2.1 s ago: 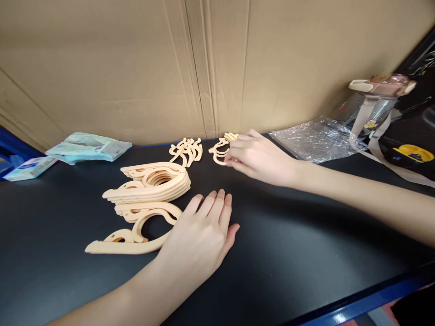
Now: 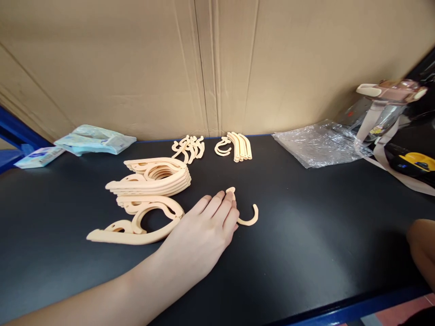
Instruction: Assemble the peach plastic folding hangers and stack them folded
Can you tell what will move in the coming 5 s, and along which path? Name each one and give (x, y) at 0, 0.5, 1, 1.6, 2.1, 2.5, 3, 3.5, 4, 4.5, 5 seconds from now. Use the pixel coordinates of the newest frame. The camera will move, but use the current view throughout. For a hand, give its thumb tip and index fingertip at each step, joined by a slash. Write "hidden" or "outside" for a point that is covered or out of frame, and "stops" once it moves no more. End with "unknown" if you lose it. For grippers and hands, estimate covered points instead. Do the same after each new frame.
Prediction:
peach notched hanger end piece: hidden hidden hidden hidden hidden hidden hidden (217, 140) (247, 187) (237, 194) (239, 196)
peach notched hanger end piece: hidden hidden hidden hidden hidden hidden hidden (210, 144) (234, 188) (226, 191) (227, 194)
left hand: (232, 218)/(234, 203) (233, 218)/(234, 202) (225, 220)/(232, 209) (227, 223)/(234, 201) (225, 223)/(235, 202) (224, 224)/(235, 202) (225, 223)/(234, 201) (228, 220)/(235, 200) (231, 216)/(235, 203) (230, 221)/(242, 203) (227, 225)/(242, 208)

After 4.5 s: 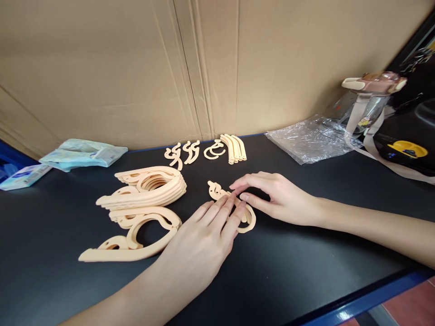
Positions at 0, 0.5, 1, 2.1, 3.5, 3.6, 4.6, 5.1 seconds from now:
peach plastic hanger hook: (244, 230) (244, 230) (244, 230) (244, 230) (257, 243) (259, 246) (285, 228) (276, 171)
peach curved hanger arm: hidden hidden hidden (237, 179) (246, 190) (246, 190) (246, 190) (251, 193)
peach curved hanger arm: hidden hidden hidden (237, 174) (247, 185) stops
peach notched hanger end piece: (235, 198) (237, 200) (237, 200) (237, 200) (252, 214) (252, 214) (258, 225) (251, 220)
peach notched hanger end piece: (223, 197) (224, 200) (224, 200) (224, 200) (246, 220) (248, 220) (258, 233) (249, 228)
left hand: (229, 226)/(241, 206) (227, 230)/(241, 212) (230, 230)/(241, 211) (228, 234)/(244, 214) (217, 204)/(220, 182) (216, 199)/(216, 175) (252, 243)/(250, 219) (239, 217)/(234, 194)
right hand: (240, 196)/(230, 194) (242, 163)/(238, 163) (223, 145)/(232, 130) (242, 183)/(229, 163) (256, 255)/(270, 241) (257, 265)/(270, 248) (298, 229)/(305, 240) (281, 175)/(280, 183)

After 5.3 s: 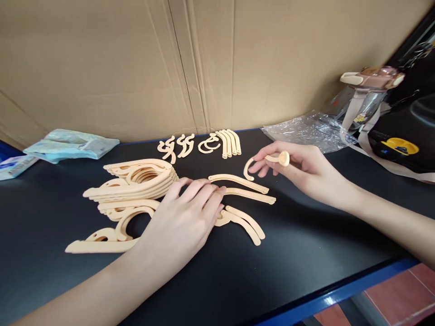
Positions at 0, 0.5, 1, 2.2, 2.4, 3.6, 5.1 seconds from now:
peach plastic hanger hook: (265, 158) (265, 163) (275, 157) (257, 171) (255, 174) (254, 186) (251, 184)
peach curved hanger arm: (243, 193) (245, 192) (235, 185) (223, 223) (237, 230) (238, 230) (236, 225)
left hand: (220, 203)/(221, 191) (212, 191)/(208, 201) (213, 165)/(216, 163) (235, 215)/(228, 235) (238, 228)/(240, 240) (247, 234)/(244, 228) (241, 227)/(237, 235)
right hand: (267, 162)/(254, 164) (271, 145)/(259, 171) (279, 140)/(278, 166) (247, 191)/(240, 172) (249, 190)/(244, 179) (251, 205)/(245, 189) (251, 198)/(248, 184)

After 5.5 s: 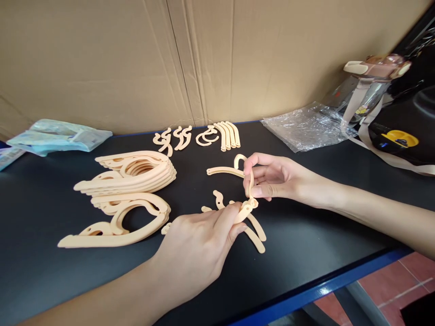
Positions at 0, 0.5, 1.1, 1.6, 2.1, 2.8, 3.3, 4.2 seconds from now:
peach plastic hanger hook: (251, 177) (252, 173) (245, 162) (217, 167) (217, 171) (223, 176) (224, 182) (225, 174)
peach curved hanger arm: (237, 216) (236, 216) (226, 209) (196, 241) (191, 250) (194, 256) (195, 261) (192, 256)
peach curved hanger arm: (232, 171) (232, 171) (232, 171) (247, 170) (247, 178) (248, 198) (247, 202) (248, 203)
left hand: (243, 219)/(239, 216) (241, 217)/(241, 209) (229, 211)/(236, 202) (223, 188)/(235, 196) (225, 187)/(236, 194) (233, 196)/(240, 208) (238, 204)/(235, 218) (236, 197)/(241, 210)
right hand: (247, 193)/(248, 180) (246, 193)/(249, 185) (250, 179)/(257, 162) (251, 173)/(250, 174) (249, 182)/(254, 187) (245, 208)/(249, 196) (245, 214)/(251, 200) (244, 212)/(256, 204)

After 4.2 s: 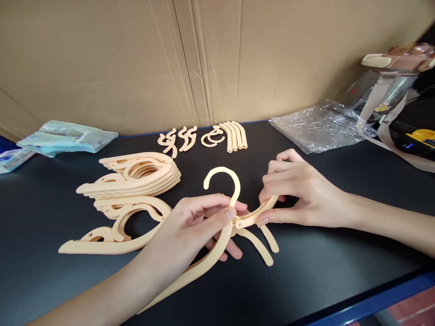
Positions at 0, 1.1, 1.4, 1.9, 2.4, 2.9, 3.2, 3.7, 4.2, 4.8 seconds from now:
peach plastic hanger hook: (234, 178) (222, 168) (223, 178) (225, 196) (256, 168) stops
peach curved hanger arm: (198, 270) (229, 237) (232, 240) (242, 255) (261, 190) (264, 187) (251, 189) stops
peach curved hanger arm: (260, 211) (274, 169) (259, 165) (233, 185) (258, 160) (261, 163) stops
peach notched hanger end piece: (265, 231) (265, 231) (265, 231) (265, 231) (265, 231) (254, 216) (263, 215) (260, 202) (249, 209) (267, 179)
peach notched hanger end piece: (249, 235) (249, 235) (249, 235) (249, 235) (249, 235) (252, 244) (258, 257) (259, 257) (259, 257) (267, 238)
left hand: (246, 204)/(251, 218) (243, 234)/(254, 216) (242, 239)/(258, 224) (247, 255)/(265, 243) (226, 207)/(236, 195) (237, 225)/(252, 219) (241, 234)/(258, 217) (233, 225)/(253, 217) (222, 264)/(261, 252) (247, 239)/(267, 240)
right hand: (255, 221)/(267, 211) (264, 193)/(262, 164) (263, 186)/(244, 146) (253, 205)/(240, 190) (270, 162)/(263, 162) (267, 162)/(262, 161) (260, 230)/(262, 210) (265, 213)/(262, 214) (252, 216)/(249, 214) (272, 165)/(274, 176)

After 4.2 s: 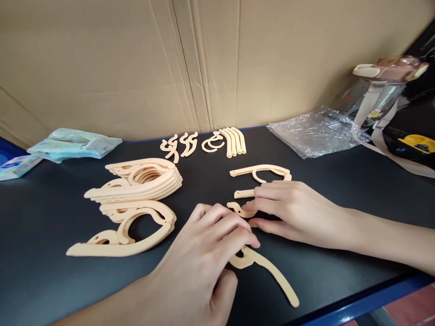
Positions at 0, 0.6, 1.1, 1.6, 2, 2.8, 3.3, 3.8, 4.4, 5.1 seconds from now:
peach curved hanger arm: (248, 193) (248, 193) (248, 193) (248, 193) (248, 193) (248, 193) (248, 193) (261, 191) (265, 215) (264, 222)
peach notched hanger end piece: (247, 213) (263, 183) (265, 196) (248, 202) (250, 219) (239, 231) (249, 238) (228, 228) (226, 230) (228, 235)
peach notched hanger end piece: (258, 258) (264, 240) (272, 229) (265, 233) stops
left hand: (222, 265)/(258, 253) (246, 241)/(265, 242) (243, 244)/(268, 233) (246, 233)/(249, 200) (233, 223)/(255, 211) (223, 234)/(247, 228) (244, 240)/(238, 259) (224, 228)/(222, 242) (229, 231)/(221, 245) (247, 233)/(226, 245)
right hand: (251, 219)/(248, 217) (267, 171)/(271, 181) (264, 172)/(271, 185) (257, 209)/(270, 210) (256, 199)/(275, 223) (253, 214)/(277, 238) (253, 232)/(277, 252) (258, 198)/(259, 195) (266, 222)/(273, 224) (264, 229)/(266, 231)

